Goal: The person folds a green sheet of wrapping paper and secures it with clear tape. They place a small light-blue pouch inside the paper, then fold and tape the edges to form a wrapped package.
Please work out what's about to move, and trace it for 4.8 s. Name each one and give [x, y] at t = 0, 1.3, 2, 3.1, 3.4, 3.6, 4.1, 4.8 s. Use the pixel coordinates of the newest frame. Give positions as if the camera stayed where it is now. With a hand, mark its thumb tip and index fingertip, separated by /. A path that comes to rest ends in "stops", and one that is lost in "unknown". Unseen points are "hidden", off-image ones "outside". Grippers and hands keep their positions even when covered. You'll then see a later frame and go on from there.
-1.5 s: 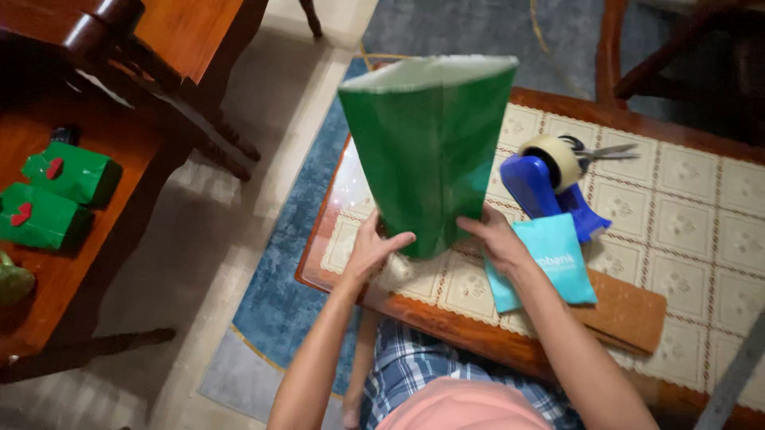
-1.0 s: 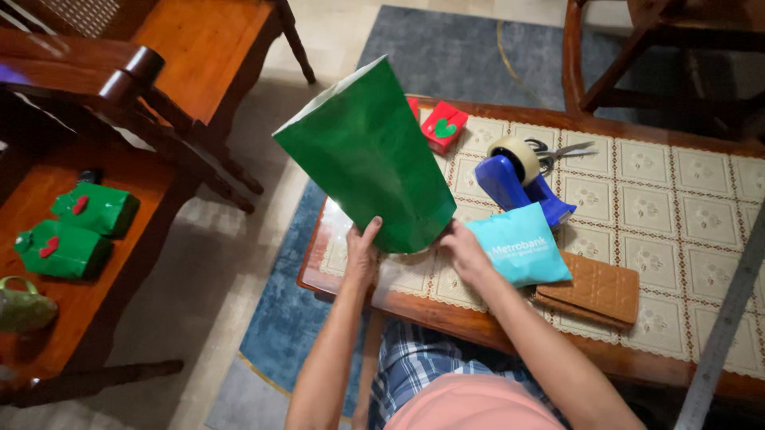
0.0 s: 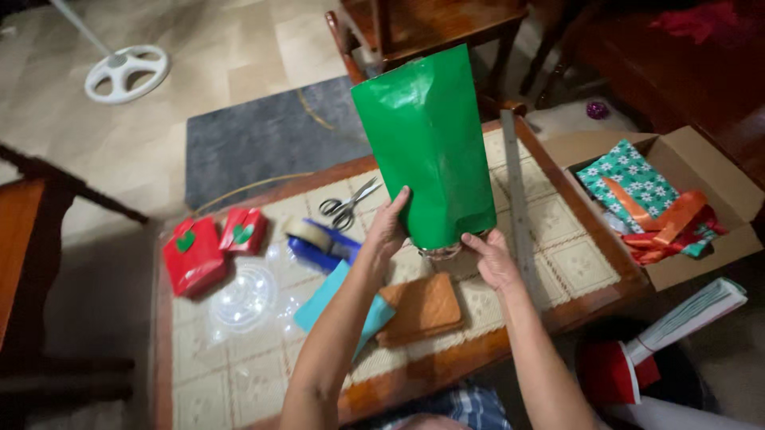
green wrapping paper sleeve: [430, 149] [340, 233] [255, 383] [277, 368] [277, 368] [277, 368] [277, 368] [297, 342]
light-blue Metrobank pouch: [341, 311] [341, 311] [336, 319] [346, 320] [346, 320] [346, 320] [346, 320] [352, 284]
blue tape dispenser: [320, 244] [320, 244] [320, 244] [324, 256] [358, 241] [388, 227] [398, 220] [411, 207]
small steel pot with red spout cap: [439, 248] [458, 198] stops
left hand: [403, 188]/[415, 184] [311, 293]/[323, 278] [302, 355]/[271, 328] [320, 258]/[286, 228] [341, 229]/[331, 194] [375, 195]/[385, 172] [371, 207]/[371, 187] [309, 326]/[281, 296]
right hand: [465, 237]/[465, 221] [448, 253]/[450, 230] [340, 345]/[319, 321] [379, 289]/[370, 261] [392, 292]/[395, 267] [392, 286]/[403, 266] [399, 275]/[409, 245] [335, 312]/[327, 282]

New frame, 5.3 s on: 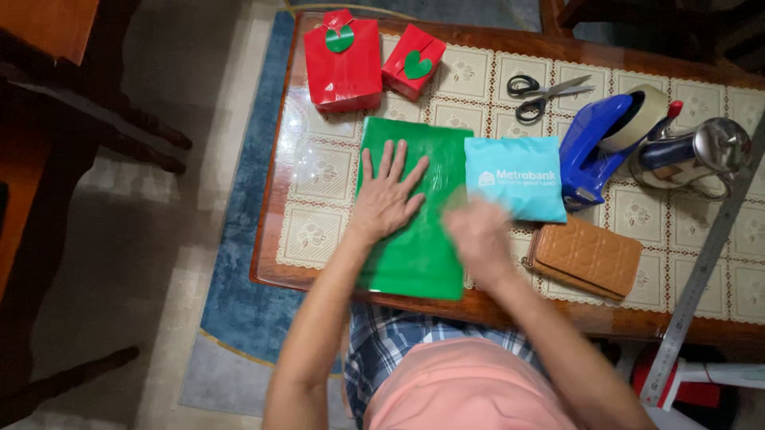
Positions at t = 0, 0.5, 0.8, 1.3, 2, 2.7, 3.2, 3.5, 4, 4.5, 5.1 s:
green wrapping paper sleeve: [415, 209] [418, 214] [419, 231] [418, 232] [428, 217] [440, 220] [441, 198] [448, 196] stops
light-blue Metrobank pouch: [515, 178] [519, 181] [557, 97] [504, 118] [521, 117] [428, 226] [433, 209] [442, 211] [439, 201] [442, 202] [438, 194]
left hand: [422, 198]/[424, 158] [418, 171]/[435, 125] [432, 142]/[437, 142] [416, 169]/[423, 152] [444, 153]/[442, 151] [374, 200]/[370, 199] [397, 218]/[378, 210] [447, 254]/[437, 194] [449, 250]/[441, 196] [449, 248]/[438, 199] [446, 236]/[438, 200]
right hand: [441, 226]/[444, 209] [500, 174]/[513, 138] [576, 88]/[593, 72] [527, 111]/[539, 95] [547, 107]/[562, 91] [428, 200]/[423, 184] [449, 167]/[445, 144] [474, 258]/[487, 215] [471, 244]/[478, 216] [480, 243]/[484, 220] [487, 237]/[490, 222]

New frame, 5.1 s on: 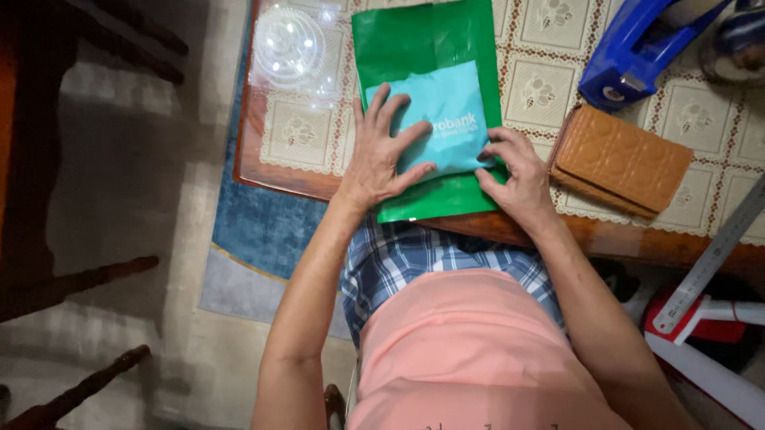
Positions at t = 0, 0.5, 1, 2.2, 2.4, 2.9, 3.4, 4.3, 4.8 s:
green wrapping paper sleeve: [430, 107] [430, 107] [430, 107] [434, 142] [442, 138] [484, 160] [448, 141] [371, 128] [343, 139]
light-blue Metrobank pouch: [428, 122] [443, 148] [406, 161] [406, 161] [406, 165] [547, 60] [551, 54] stops
tan quilted wallet: [622, 161] [622, 161] [624, 198] [683, 169] stops
left hand: [433, 173]/[426, 129] [436, 177]/[431, 138] [582, 225]/[569, 169] [378, 66]/[357, 35] [368, 75]/[348, 64] [468, 248]/[459, 242] [444, 272]/[442, 240] [376, 168]/[369, 128] [350, 125]/[322, 95]
right hand: [482, 174]/[487, 156] [514, 196]/[524, 180] [558, 208]/[573, 177] [466, 151]/[485, 127] [400, 217]/[398, 172] [528, 108]/[528, 75] [514, 139]/[517, 104] [434, 194]/[414, 163] [429, 178]/[426, 135]

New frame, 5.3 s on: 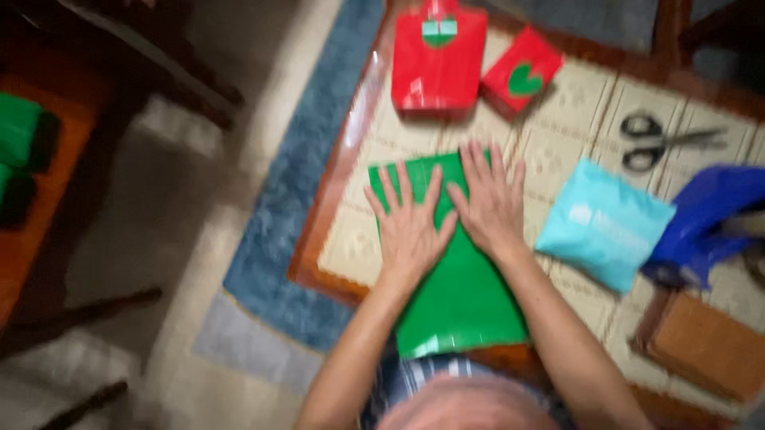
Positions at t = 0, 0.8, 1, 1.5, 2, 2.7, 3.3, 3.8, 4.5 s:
green wrapping paper sleeve: [452, 257] [489, 250] [489, 250] [489, 250] [499, 267] [492, 236] [503, 249] [522, 265] [517, 283]
light-blue Metrobank pouch: [605, 223] [605, 223] [605, 223] [605, 223] [605, 223] [605, 223] [601, 196] [587, 196] [587, 196]
left hand: [455, 209]/[434, 160] [458, 200]/[437, 155] [462, 193]/[441, 147] [455, 270]/[461, 245] [429, 320]/[440, 307] [419, 243]/[418, 237] [495, 289]/[486, 239] [455, 327]/[450, 293] [431, 325]/[444, 300]
right hand: [448, 183]/[466, 141] [474, 355]/[459, 320] [479, 363]/[465, 325] [500, 318]/[490, 293] [503, 325]/[512, 285] [523, 264]/[518, 257] [559, 232]/[594, 189] [505, 322]/[509, 284] [523, 316]/[508, 293]

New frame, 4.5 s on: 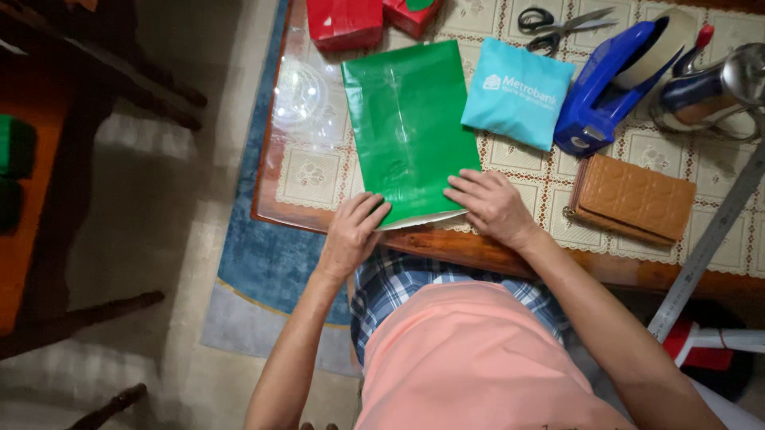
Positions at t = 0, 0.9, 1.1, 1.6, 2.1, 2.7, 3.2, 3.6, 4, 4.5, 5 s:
green wrapping paper sleeve: [411, 134] [413, 61] [411, 51] [404, 50] [406, 67] [365, 131] [364, 119] [365, 120] [367, 117] [364, 116] [365, 111]
left hand: [381, 231]/[387, 203] [375, 167]/[364, 176] [375, 165]/[366, 174] [375, 167]/[366, 174] [381, 179]/[399, 150] [431, 207]/[428, 155] [430, 209]/[427, 153] [426, 212]/[424, 155] stops
right hand: [467, 211]/[448, 189] [472, 158]/[484, 159] [472, 157]/[483, 161] [470, 156]/[481, 159] [474, 155]/[484, 157] [438, 127]/[445, 124] [439, 158]/[444, 141] [440, 158]/[448, 125] [439, 160]/[448, 123] stops

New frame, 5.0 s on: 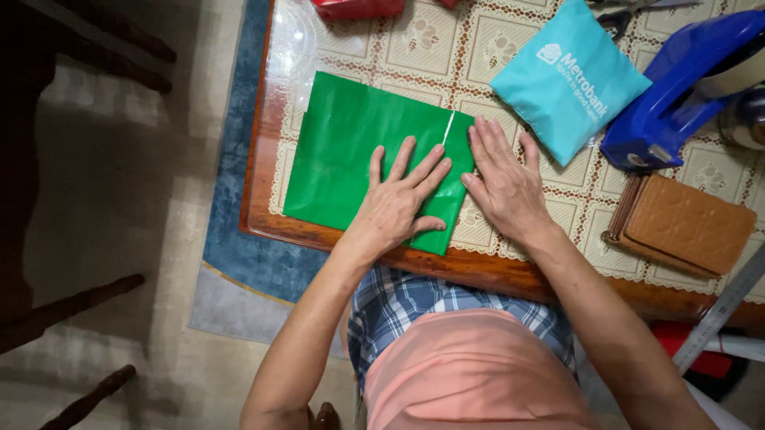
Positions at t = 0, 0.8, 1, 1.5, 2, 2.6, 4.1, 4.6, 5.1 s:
green wrapping paper sleeve: [381, 161] [390, 167] [392, 168] [391, 167] [392, 163] [395, 152] [413, 159] [418, 156] [427, 160]
light-blue Metrobank pouch: [570, 81] [570, 81] [570, 81] [570, 81] [587, 69] [605, 68] stops
left hand: [441, 229]/[448, 159] [443, 233]/[452, 163] [444, 234]/[454, 163] [444, 238]/[453, 166] [445, 230]/[454, 157] [439, 224]/[465, 156] [437, 246]/[454, 189] [404, 229]/[442, 186] [454, 224]/[442, 208]
right hand: [465, 173]/[476, 124] [466, 199]/[468, 159] [460, 212]/[463, 159] [446, 270]/[466, 192] [482, 178]/[483, 143] [480, 151]/[507, 103] [503, 180]/[506, 170] [509, 194]/[520, 153] [512, 223]/[505, 214]

